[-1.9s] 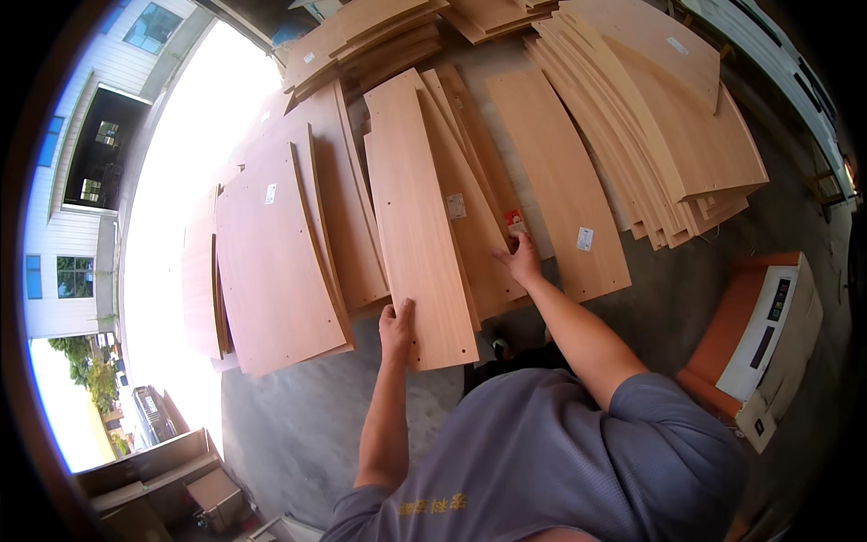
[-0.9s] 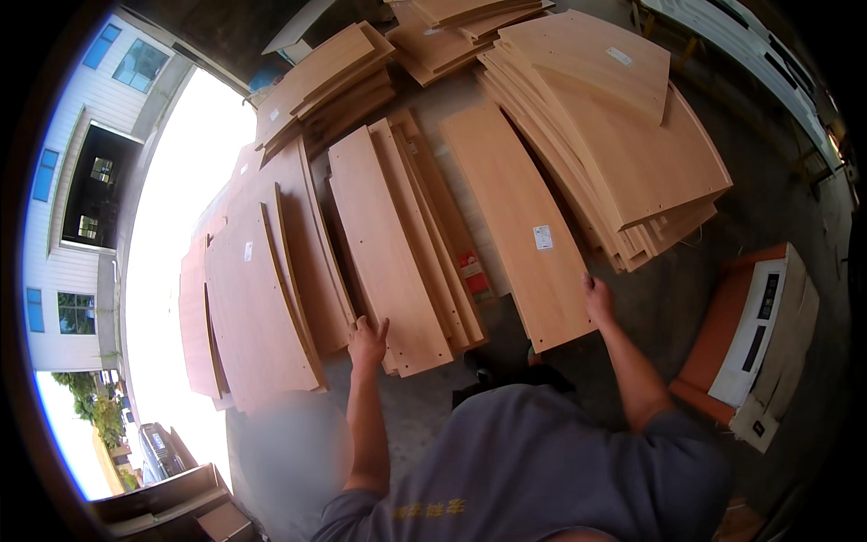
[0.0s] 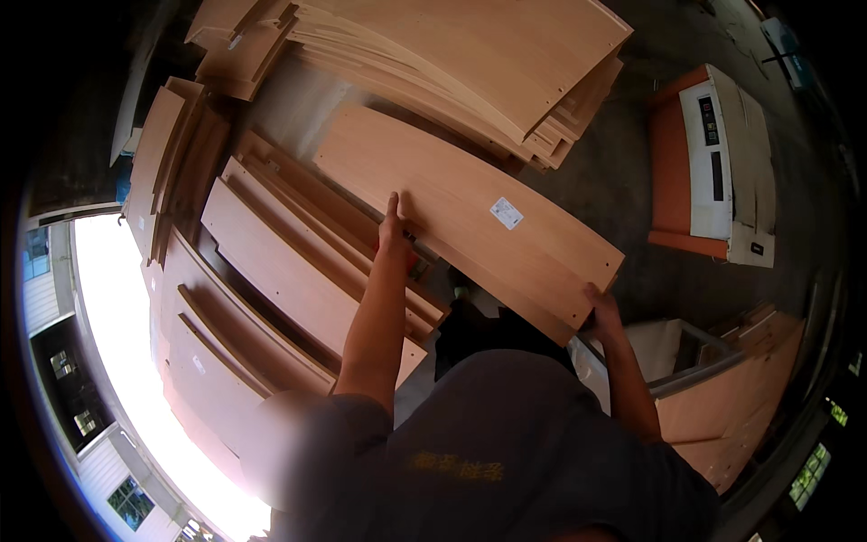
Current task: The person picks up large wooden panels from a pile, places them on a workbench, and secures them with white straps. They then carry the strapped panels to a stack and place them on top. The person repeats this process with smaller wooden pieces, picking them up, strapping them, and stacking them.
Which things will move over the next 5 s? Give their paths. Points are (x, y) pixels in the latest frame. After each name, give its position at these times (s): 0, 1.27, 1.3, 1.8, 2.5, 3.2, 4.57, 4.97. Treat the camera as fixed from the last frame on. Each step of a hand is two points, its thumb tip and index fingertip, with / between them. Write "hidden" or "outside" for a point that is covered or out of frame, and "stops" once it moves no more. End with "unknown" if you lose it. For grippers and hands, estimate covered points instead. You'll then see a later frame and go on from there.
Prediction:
pair of long wooden panels with white label: (467, 217) (736, 182) (741, 185) (725, 204) (712, 200) (722, 202) (694, 203) (702, 202)
white plastic strap: hidden (755, 132) (755, 132) (755, 132) (755, 132) (755, 132) (768, 82) hidden
left hand: (398, 197)/(408, 212) (726, 96)/(727, 107) (733, 99)/(735, 112) (752, 160)/(741, 170) (741, 189)/(739, 186) (749, 194)/(748, 196) unknown
right hand: (589, 287)/(583, 281) (723, 350)/(716, 338) (722, 350)/(716, 340) (669, 315)/(662, 302) (633, 225)/(636, 215) (657, 207)/(643, 199) (652, 214)/(632, 201) (655, 211)/(633, 200)

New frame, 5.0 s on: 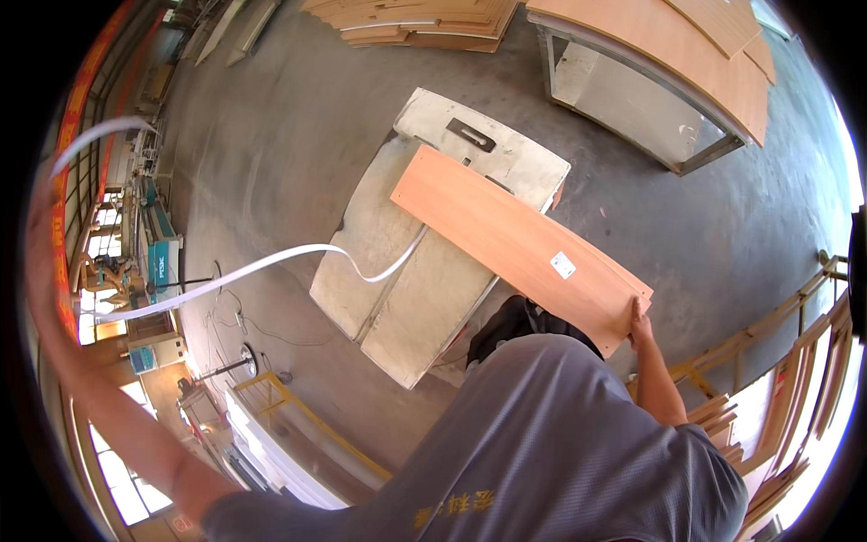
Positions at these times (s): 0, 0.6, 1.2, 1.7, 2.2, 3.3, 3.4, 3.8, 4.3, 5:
white plastic strap: (224, 279) (402, 254) (404, 254) (414, 250) (381, 173) (448, 201) (432, 197) stops
left hand: (97, 154)/(106, 131) (440, 121)/(439, 120) (445, 135)/(445, 138) (468, 153)/(470, 154) (447, 160)/(455, 148) (616, 289)/(624, 275) (608, 279)/(617, 261) (439, 223)/(434, 225) (411, 203)/(395, 195) (413, 167)/(409, 174)

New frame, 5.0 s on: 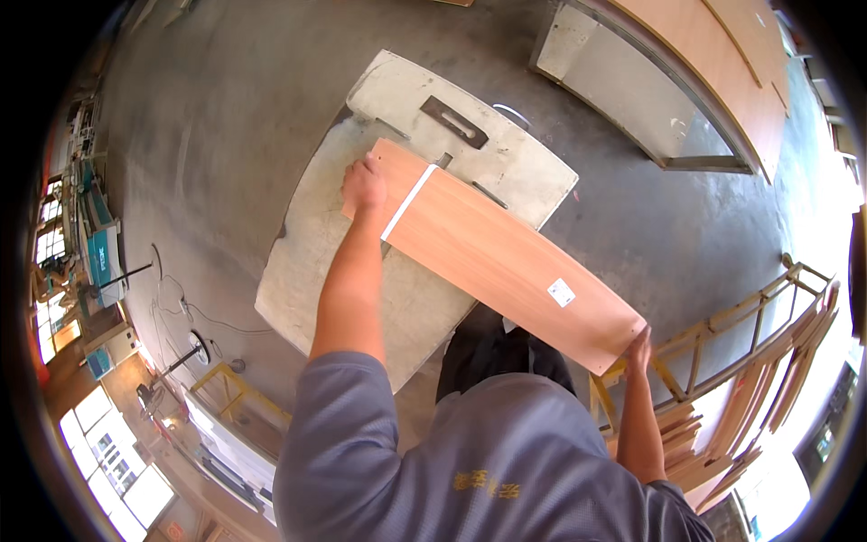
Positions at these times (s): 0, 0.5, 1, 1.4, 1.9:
pair of long wooden panels with white label: (494, 255) (473, 242) (464, 238) stops
flat dark slotted metal tool: (454, 122) (452, 102) (455, 152) (452, 155) (449, 156)
right hand: (638, 319)/(637, 321) (462, 109)/(472, 86) (464, 162)/(458, 143) (463, 164)/(452, 148) (459, 168)/(449, 149)

